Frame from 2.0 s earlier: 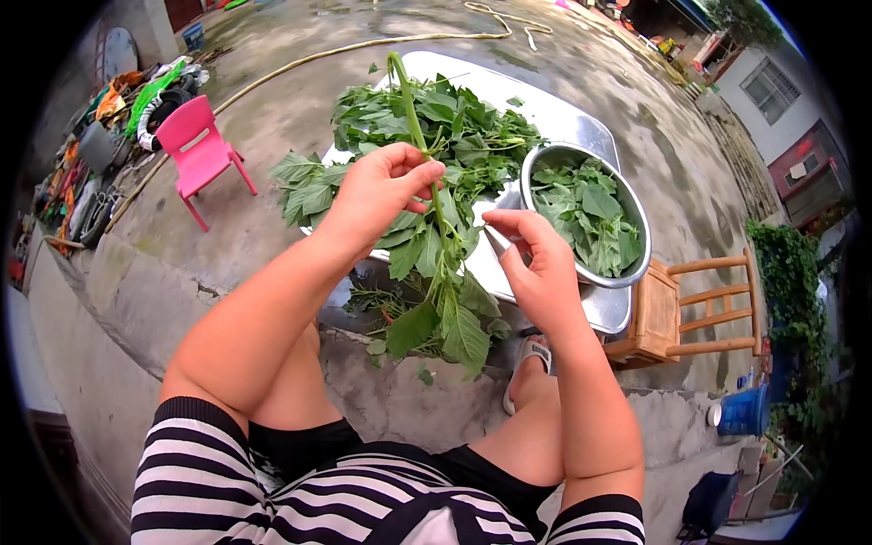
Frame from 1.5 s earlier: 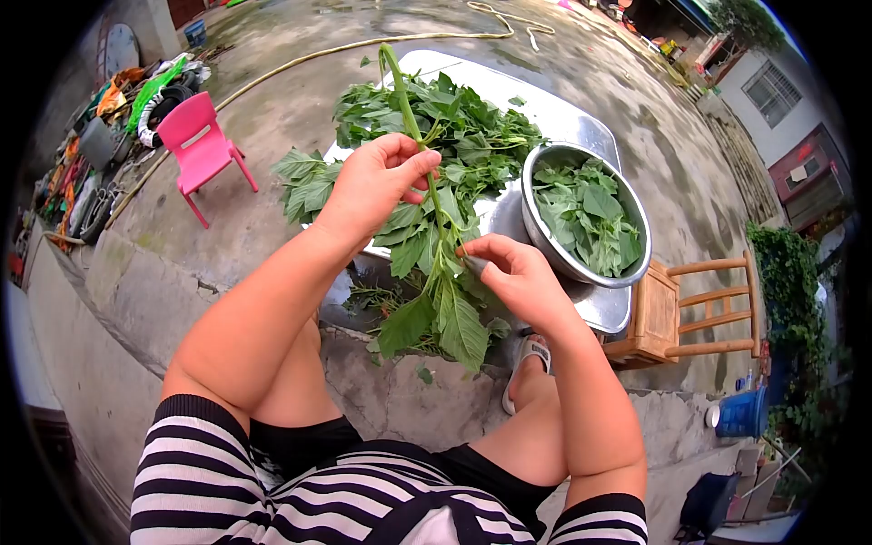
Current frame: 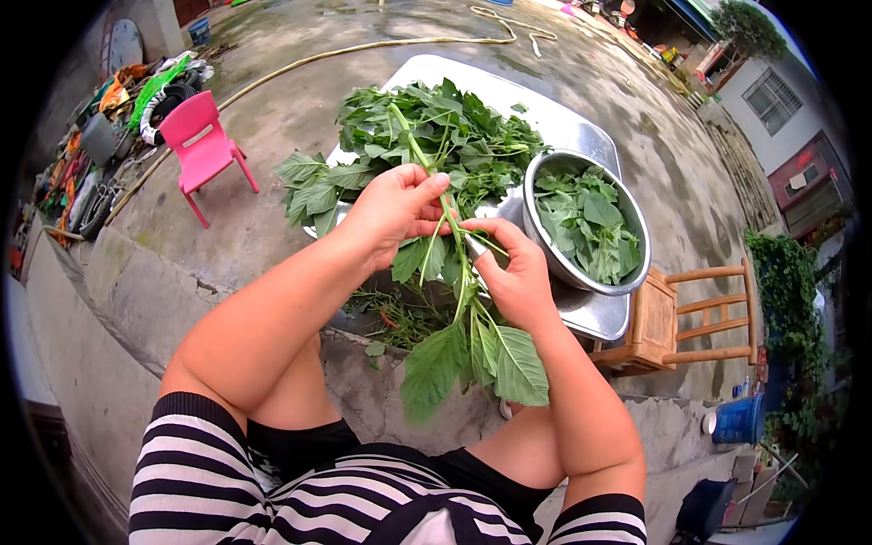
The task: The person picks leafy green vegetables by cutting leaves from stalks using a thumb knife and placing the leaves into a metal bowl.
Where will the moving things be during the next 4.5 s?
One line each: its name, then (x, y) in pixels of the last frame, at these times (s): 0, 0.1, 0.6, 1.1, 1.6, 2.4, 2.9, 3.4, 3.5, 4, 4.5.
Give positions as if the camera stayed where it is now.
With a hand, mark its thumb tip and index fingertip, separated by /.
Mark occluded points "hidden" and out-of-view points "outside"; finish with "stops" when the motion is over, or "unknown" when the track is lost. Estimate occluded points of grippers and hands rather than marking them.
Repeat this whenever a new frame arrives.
long thick leafy green stalk: (451, 218) (452, 218) (462, 211) (445, 197) (435, 194) (442, 189) (452, 189) (439, 193) (435, 192) (439, 193) (445, 199)
large green leaf: (519, 365) (519, 365) (501, 358) (595, 197) (599, 207) (599, 207) (599, 207) hidden hidden hidden hidden
broad green leaf: hidden hidden hidden hidden (505, 315) (509, 306) (528, 273) (602, 209) stops
left hand: (446, 173)/(439, 190) (449, 177)/(442, 189) (464, 194)/(453, 183) (444, 177)/(433, 168) (437, 171)/(419, 167) (448, 167)/(428, 162) (466, 190)/(449, 180) (436, 172)/(428, 171) (434, 172)/(428, 173) (434, 170)/(431, 172) (441, 176)/(433, 180)
right hand: (479, 253)/(468, 227) (481, 252)/(470, 226) (485, 243)/(487, 228) (600, 210)/(602, 191) (596, 216)/(593, 201) (501, 260)/(491, 249) (530, 226)/(528, 217) (619, 213)/(628, 191) (586, 218)/(583, 193) (523, 256)/(501, 206) (508, 249)/(494, 216)

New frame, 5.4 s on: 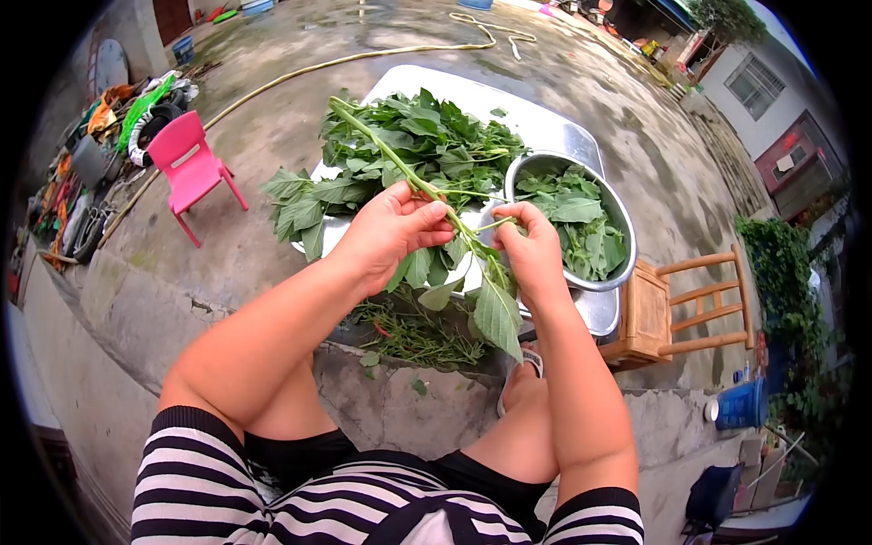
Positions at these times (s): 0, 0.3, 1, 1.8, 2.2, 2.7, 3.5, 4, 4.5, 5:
long thick leafy green stalk: (439, 200) (421, 198) (423, 198) (420, 195) (416, 200) (423, 204) (418, 199) (409, 192) (405, 185) (402, 182)
left hand: (441, 203)/(440, 197) (432, 203)/(427, 200) (430, 197)/(423, 195) (427, 198)/(420, 194) (430, 206)/(424, 209) (437, 210)/(431, 210) (431, 203)/(424, 201) (417, 191)/(413, 193) (412, 181)/(410, 183) (409, 177)/(408, 178)
right hand: (504, 225)/(495, 212) (584, 221)/(589, 204) (494, 263)/(473, 246) (489, 253)/(469, 241) (468, 251)/(462, 218) (462, 244)/(455, 226) (571, 208)/(579, 183) (552, 215)/(545, 205) (470, 255)/(453, 236) (461, 252)/(445, 245)

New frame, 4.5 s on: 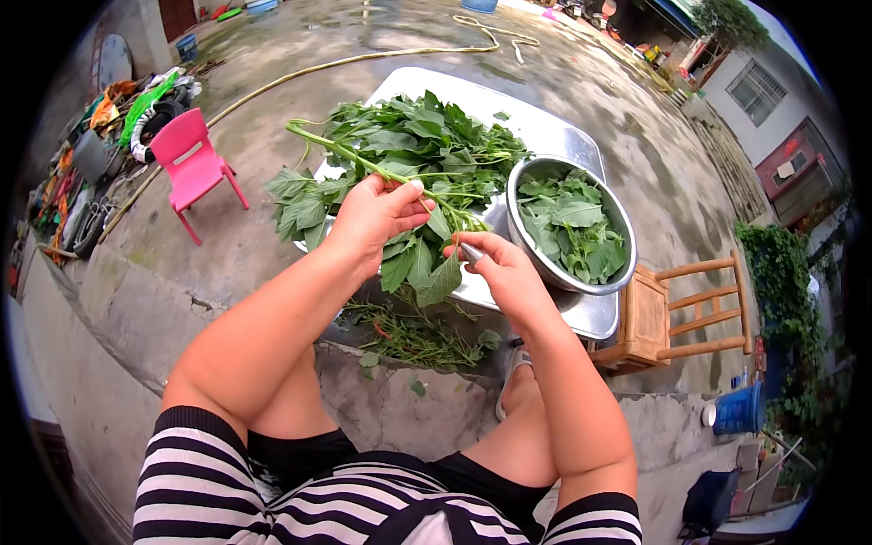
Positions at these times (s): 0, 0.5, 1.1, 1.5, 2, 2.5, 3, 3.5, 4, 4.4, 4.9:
long thick leafy green stalk: (410, 187) (407, 184) (396, 174) (405, 185) (416, 184) (400, 190) (416, 195) (418, 199) (412, 189) stops
handful of green leaves: hidden (469, 284) (522, 258) (521, 246) (506, 267) (518, 283) (489, 297) (480, 282) (502, 262) (485, 261) (481, 270)
left hand: (418, 183)/(415, 184) (414, 178)/(413, 179) (393, 165)/(392, 168) (398, 171)/(396, 174) (414, 174)/(412, 175) (383, 167)/(393, 160) (412, 175)/(425, 163) (417, 181)/(428, 169) (412, 179)/(416, 172) (415, 183)/(415, 178) (420, 187)/(420, 181)
right hand: (473, 257)/(456, 238) (464, 254)/(449, 246) (514, 244)/(500, 227) (516, 249)/(500, 225) (496, 254)/(484, 237) (525, 238)/(509, 235) (483, 290)/(447, 264) (477, 287)/(449, 274) (487, 264)/(476, 242) (467, 262)/(467, 246) (465, 252)/(461, 247)

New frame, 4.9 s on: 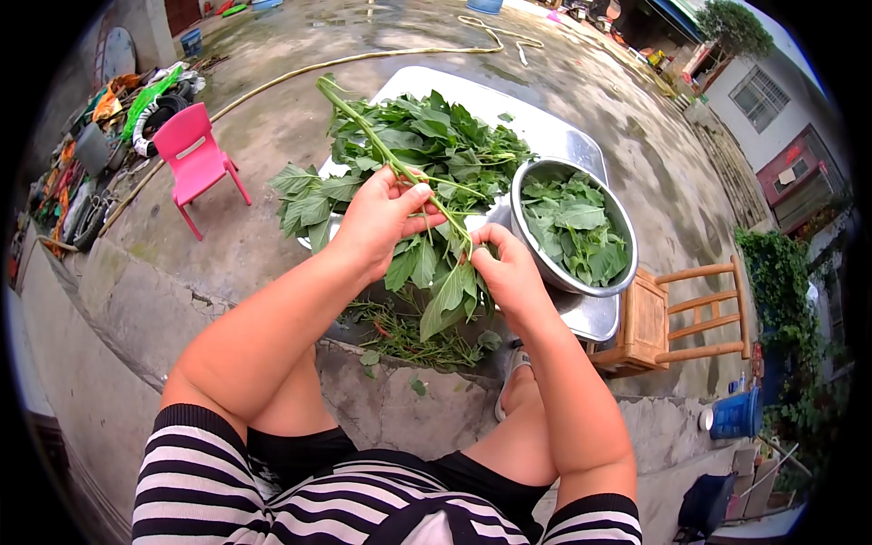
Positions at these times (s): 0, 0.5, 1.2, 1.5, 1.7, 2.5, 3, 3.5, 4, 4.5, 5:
long thick leafy green stalk: (422, 191) (414, 164) (436, 296) hidden hidden hidden hidden hidden hidden hidden hidden
short leafy green stalk: hidden hidden hidden hidden hidden hidden (456, 183) (435, 179) (406, 152) (446, 202) (427, 203)
handful of green leaves: (484, 270) (506, 252) (601, 232) (605, 222) stops
left hand: (428, 186)/(428, 180) (435, 181)/(437, 169) (402, 306)/(414, 285) (406, 291)/(416, 272) (402, 264)/(417, 257) (389, 294)/(400, 273) (430, 191)/(439, 180) (432, 185)/(428, 176) (398, 118)/(408, 111) (450, 188)/(453, 194) (428, 187)/(441, 179)
right hand: (470, 252)/(466, 246) (539, 221)/(538, 217) (624, 237)/(620, 216) (614, 244)/(608, 224) (604, 260)/(597, 242) (557, 295)/(548, 274) (548, 278)/(540, 262) (547, 254)/(540, 238) (552, 268)/(546, 261) (554, 254)/(548, 242) (548, 243)/(548, 234)

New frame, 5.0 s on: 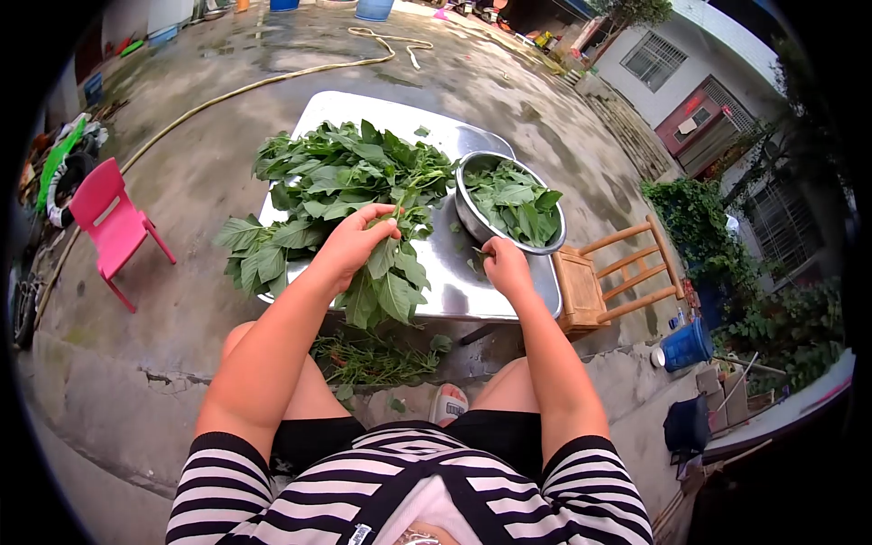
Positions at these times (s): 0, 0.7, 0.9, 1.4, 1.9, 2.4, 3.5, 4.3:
short leafy green stalk: (391, 238) (408, 244) (407, 247) (425, 261) (431, 263) (431, 264) (435, 263) (420, 253)
left hand: (393, 223)/(400, 213) (410, 234)/(409, 235) (410, 232)/(406, 233) (431, 246)/(431, 244) (433, 247)/(432, 248) (432, 250)/(429, 252) (432, 249)/(424, 256) (414, 229)/(406, 235)
right hand: (496, 249)/(494, 242) (451, 255)/(435, 244) (443, 263)/(427, 250) (445, 277)/(430, 271) (465, 262)/(453, 252) (450, 278)/(442, 260) (447, 274)/(444, 254) (455, 273)/(437, 258)

